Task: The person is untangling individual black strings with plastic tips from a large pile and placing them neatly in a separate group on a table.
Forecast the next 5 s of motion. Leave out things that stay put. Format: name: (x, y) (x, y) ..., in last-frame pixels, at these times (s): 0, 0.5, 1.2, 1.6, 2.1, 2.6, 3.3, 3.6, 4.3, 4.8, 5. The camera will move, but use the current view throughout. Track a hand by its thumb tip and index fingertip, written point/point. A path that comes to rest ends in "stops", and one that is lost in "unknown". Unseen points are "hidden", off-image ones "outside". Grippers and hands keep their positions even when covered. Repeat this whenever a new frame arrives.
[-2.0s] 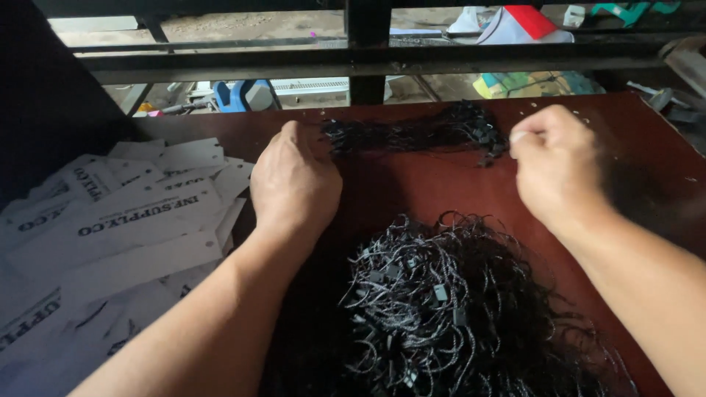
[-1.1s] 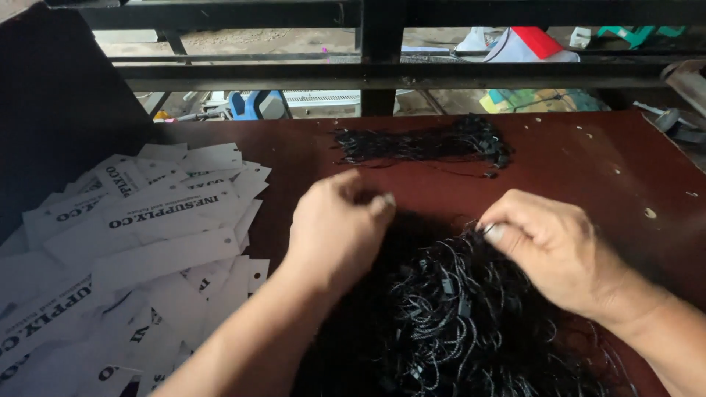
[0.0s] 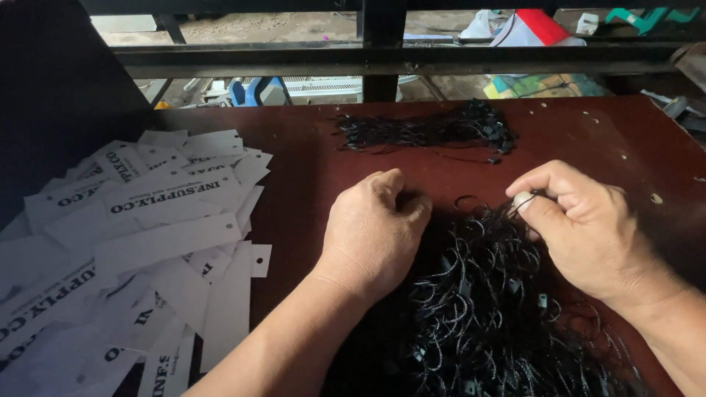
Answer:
black tag strings with plastic tips: (510, 211) (495, 215) (503, 216) (499, 220) (503, 215) (509, 213) (510, 201) (482, 189) (469, 200) (485, 206) (487, 206)
left hand: (420, 203)/(413, 217) (418, 201)/(411, 217) (418, 201)/(400, 217) (418, 202)/(417, 214) (419, 200)/(417, 212) (420, 201)/(424, 211) (435, 187)/(439, 179) (488, 207)/(468, 205) (460, 200)/(445, 214) (446, 179)/(443, 171) (500, 194)/(477, 202)
right hand: (525, 201)/(511, 197) (507, 208)/(499, 205) (521, 210)/(503, 204) (517, 219)/(513, 215) (509, 205)/(510, 204) (521, 205)/(513, 196) (524, 196)/(510, 183) (481, 192)/(481, 183) (471, 216)/(459, 200) (487, 201)/(485, 177) (495, 207)/(495, 200)

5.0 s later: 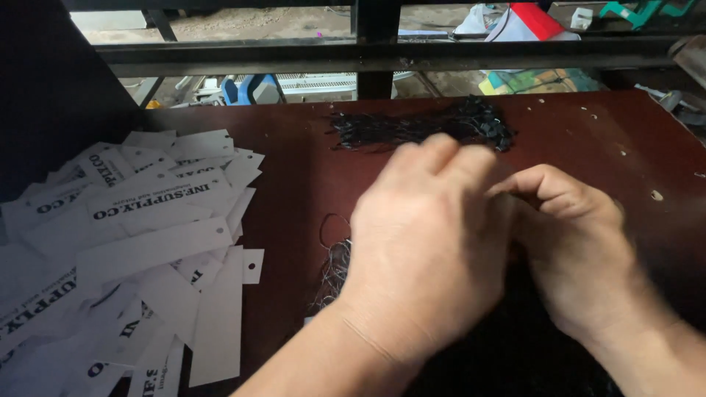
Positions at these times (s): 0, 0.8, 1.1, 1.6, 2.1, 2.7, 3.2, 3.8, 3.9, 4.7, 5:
black tag strings with plastic tips: (485, 207) (493, 211) (483, 210) (506, 204) (531, 198) (559, 185) (483, 184) (518, 188) (511, 188) (524, 152) (429, 151)
left hand: (500, 195)/(476, 204) (475, 206)/(452, 232) (476, 195)/(472, 217) (541, 184)/(498, 125) (483, 257)/(499, 268) (571, 180)/(446, 83) (425, 151)/(436, 165) (447, 218)/(412, 255) (417, 222)/(408, 245) (466, 139)/(458, 157) (342, 154)/(350, 162)
right hand: (494, 208)/(493, 200) (514, 205)/(498, 169) (484, 219)/(487, 205) (519, 182)/(527, 182) (598, 117)/(593, 96) (557, 182)/(545, 163) (553, 176)/(553, 174) (618, 153)/(618, 153) (623, 153)/(618, 153) (604, 140)/(603, 137) (511, 149)/(508, 149)

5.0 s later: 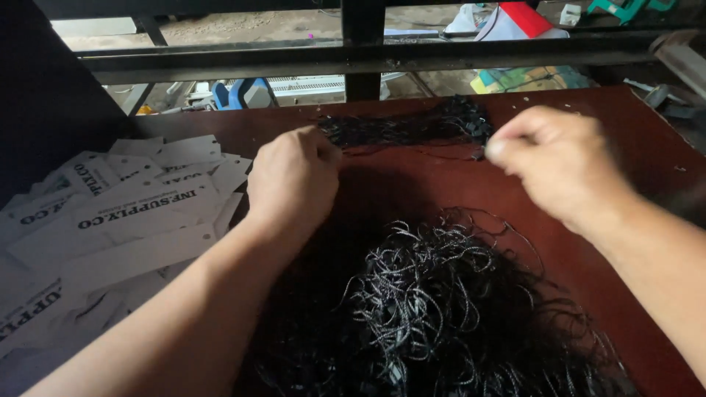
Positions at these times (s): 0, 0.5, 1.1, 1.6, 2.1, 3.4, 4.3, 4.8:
black tag strings with plastic tips: (414, 152) (410, 142) (410, 125) hidden hidden hidden hidden hidden
black tag string with plastic tip: hidden hidden hidden (441, 230) (449, 237) (473, 209) (509, 177) (502, 183)
left hand: (327, 158)/(335, 165) (323, 146)/(326, 160) (316, 136)/(324, 134) (386, 207)/(361, 210) (370, 232)/(363, 222) (424, 258)/(443, 259) (396, 210)/(411, 211) (506, 144)/(503, 162)
right hand: (495, 148)/(492, 148) (492, 135)/(488, 141) (502, 120)/(500, 120) (448, 239)/(441, 225) (466, 239)/(450, 237) (489, 173)/(497, 172) (579, 112)/(565, 102) (513, 163)/(502, 154)

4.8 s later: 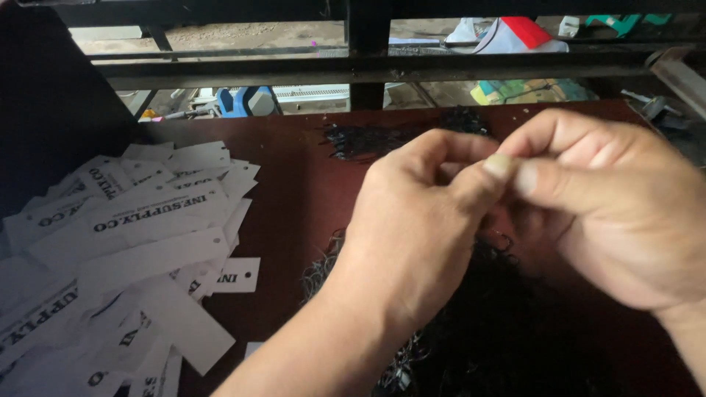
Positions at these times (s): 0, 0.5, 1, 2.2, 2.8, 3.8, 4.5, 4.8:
black tag string with plastic tip: (504, 193) (471, 224) (456, 194) (452, 167) (413, 137) hidden hidden hidden
left hand: (508, 157)/(505, 173) (376, 217)/(375, 157) (386, 197)/(394, 204) (359, 169)/(379, 180) (331, 140)/(335, 145) (363, 215)/(352, 218) (356, 210)/(342, 218) (349, 201)/(346, 206)
right hand: (515, 174)/(504, 166) (494, 215)/(494, 207) (531, 198)/(529, 204) (537, 165)/(537, 167) (489, 136)/(481, 135) (469, 206)/(480, 219) (481, 214)/(467, 207) (491, 210)/(466, 203)

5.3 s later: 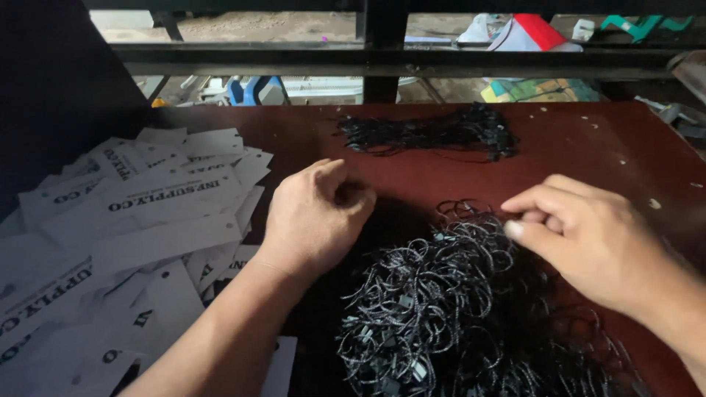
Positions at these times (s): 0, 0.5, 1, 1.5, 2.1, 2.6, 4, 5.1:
black tag strings with plastic tips: (500, 224) (503, 238) (520, 236) (505, 222) (443, 200) (489, 190) (453, 179) (438, 128)
left hand: (365, 192)/(359, 200) (364, 195)/(364, 199) (365, 195)/(363, 200) (426, 173)/(435, 176) (436, 207)/(404, 224) (362, 211)/(381, 211) (356, 169)/(360, 184) (360, 129)/(356, 134)
right hand: (515, 229)/(505, 217) (517, 250)/(509, 236) (537, 232)/(541, 234) (518, 218)/(517, 217) (476, 201)/(481, 195) (538, 147)/(527, 138) (535, 179)/(528, 172) (520, 127)/(514, 125)

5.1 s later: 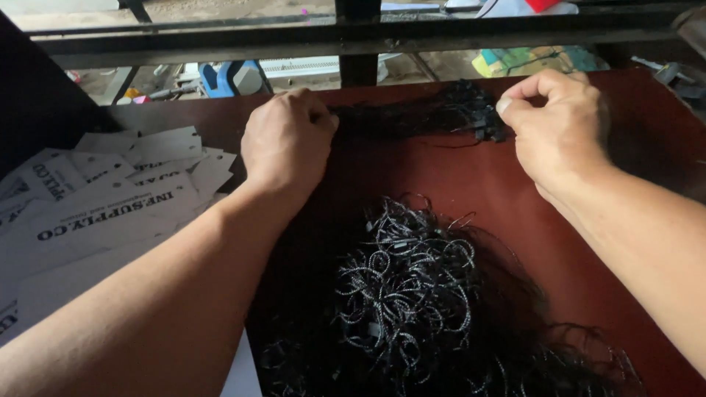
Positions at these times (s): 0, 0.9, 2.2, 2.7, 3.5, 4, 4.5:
black tag string with plastic tip: hidden (445, 222) (431, 206) (438, 214) (475, 160) (454, 195) (500, 153)
left hand: (332, 119)/(328, 124) (375, 215)/(346, 221) (424, 204)/(388, 237) (414, 216)/(419, 213) (454, 178)/(450, 201) (349, 270)/(350, 279) (434, 200)/(444, 206)
right hand: (511, 107)/(504, 105) (459, 216)/(454, 225) (439, 209)/(447, 219) (459, 212)/(455, 207) (527, 124)/(512, 111) (538, 155)/(535, 151) (571, 124)/(575, 117)

